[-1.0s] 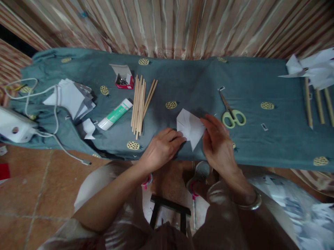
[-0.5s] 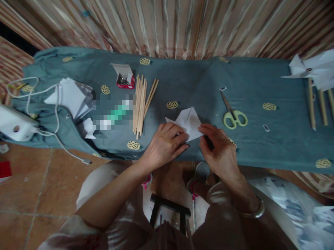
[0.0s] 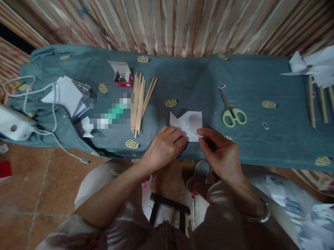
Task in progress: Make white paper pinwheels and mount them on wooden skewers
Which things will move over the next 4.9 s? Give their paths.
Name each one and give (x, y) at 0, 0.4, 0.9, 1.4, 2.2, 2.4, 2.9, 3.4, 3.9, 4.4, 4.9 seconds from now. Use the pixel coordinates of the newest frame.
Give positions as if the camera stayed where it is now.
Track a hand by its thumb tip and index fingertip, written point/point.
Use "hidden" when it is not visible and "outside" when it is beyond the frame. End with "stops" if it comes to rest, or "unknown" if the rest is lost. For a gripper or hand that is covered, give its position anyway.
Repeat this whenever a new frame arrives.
left hand: (187, 143)/(186, 141) (184, 145)/(185, 143) (186, 148)/(186, 145) (185, 148)/(189, 144) (187, 150)/(189, 147) (187, 150)/(190, 146) (187, 150)/(189, 146) (187, 149)/(190, 146) (186, 148)/(189, 145) (178, 137)/(179, 135) (187, 147)/(188, 144)
right hand: (203, 140)/(196, 133) (202, 145)/(194, 137) (195, 140)/(189, 141) (193, 138)/(192, 140) (191, 138)/(191, 139) (192, 138)/(191, 138) (192, 140)/(185, 137) (195, 142)/(184, 136) (205, 131)/(198, 122) (204, 132)/(201, 125) (204, 136)/(199, 131)

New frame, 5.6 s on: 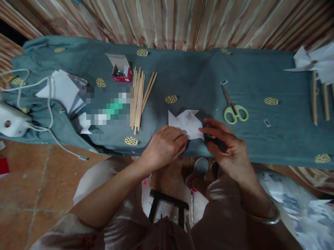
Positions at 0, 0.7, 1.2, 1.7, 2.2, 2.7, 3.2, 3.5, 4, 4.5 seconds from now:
left hand: (187, 142)/(186, 141) (187, 147)/(186, 145) (187, 148)/(193, 141) (188, 147)/(189, 144) stops
right hand: (208, 141)/(199, 132) (204, 143)/(199, 139) (195, 138)/(192, 139) (193, 137)/(192, 138) (193, 137)/(193, 138) (194, 138)/(192, 136) (194, 140)/(184, 135) (192, 141)/(184, 135) (204, 140)/(198, 128) (200, 133)/(194, 130)

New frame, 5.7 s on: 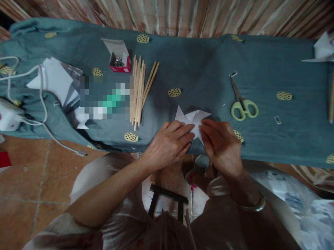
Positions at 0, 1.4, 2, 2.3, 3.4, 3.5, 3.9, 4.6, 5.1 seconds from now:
white folded paper pinwheel: (192, 123) (198, 123) (215, 133) (230, 151) (223, 141) stops
left hand: (191, 143)/(193, 137) (189, 134)/(196, 131) (206, 136)/(213, 134) (223, 156)/(234, 159) (232, 148)/(220, 141) (231, 148)/(220, 141) stops
right hand: (203, 134)/(197, 128) (213, 126)/(204, 118) (245, 132)/(222, 128) (238, 137)/(226, 138) (236, 138)/(236, 147) (236, 138)/(234, 147) (236, 138)/(234, 153) (243, 137)/(226, 152) (250, 139)/(228, 156)

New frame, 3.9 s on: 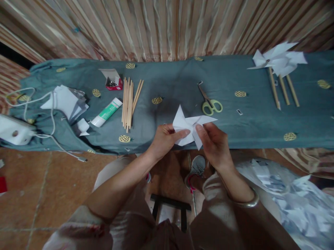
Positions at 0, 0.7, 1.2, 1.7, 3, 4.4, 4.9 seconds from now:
white folded paper pinwheel: (191, 128) (190, 128) (191, 128) (190, 128) (191, 130) (188, 127) (171, 113)
left hand: (193, 132)/(190, 130) (192, 130)/(189, 131) (193, 131)/(190, 131) (193, 131)/(190, 130) (193, 133)/(190, 132) (189, 129)/(187, 128) (171, 113)/(170, 115)
right hand: (197, 126)/(201, 138) (203, 125)/(197, 139) (204, 124)/(198, 142) (203, 125)/(199, 143) (191, 132)/(198, 130) (193, 127)/(196, 124) (197, 112)/(191, 115)

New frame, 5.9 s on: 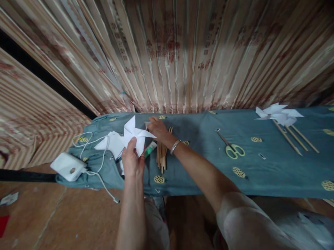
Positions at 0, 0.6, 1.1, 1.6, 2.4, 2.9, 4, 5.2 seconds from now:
white folded paper pinwheel: (136, 135) (141, 131) (143, 129) (142, 132) (199, 153) (208, 160) (222, 169) (220, 170)
small metal thumbtack: hidden hidden hidden hidden hidden (232, 164) (226, 172) (224, 172)
left hand: (136, 136)/(134, 139) (143, 133)/(141, 138) (145, 132)/(143, 134) (145, 134)/(142, 137) (202, 153)/(198, 152) (210, 161)/(208, 162) (231, 173)/(224, 171) (229, 173)/(222, 171)
right hand: (148, 130)/(147, 131) (148, 128)/(148, 129) (144, 130)/(144, 124) (153, 127)/(152, 129) (221, 170)/(217, 170) (234, 167)/(233, 168) (229, 174)/(228, 175) (227, 174)/(226, 174)

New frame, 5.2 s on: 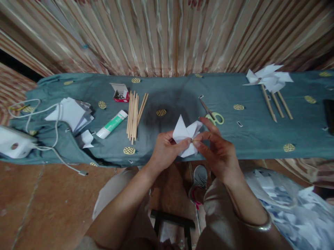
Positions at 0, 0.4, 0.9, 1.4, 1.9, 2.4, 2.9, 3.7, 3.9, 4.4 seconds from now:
right hand: (195, 142)/(194, 142) (193, 141)/(193, 142) (193, 140)/(199, 124) (195, 139)/(200, 130) (194, 138)/(201, 128) (193, 137)/(199, 126) (193, 137)/(201, 127) (192, 136)/(200, 129) (193, 137)/(199, 128) (191, 138)/(198, 132)

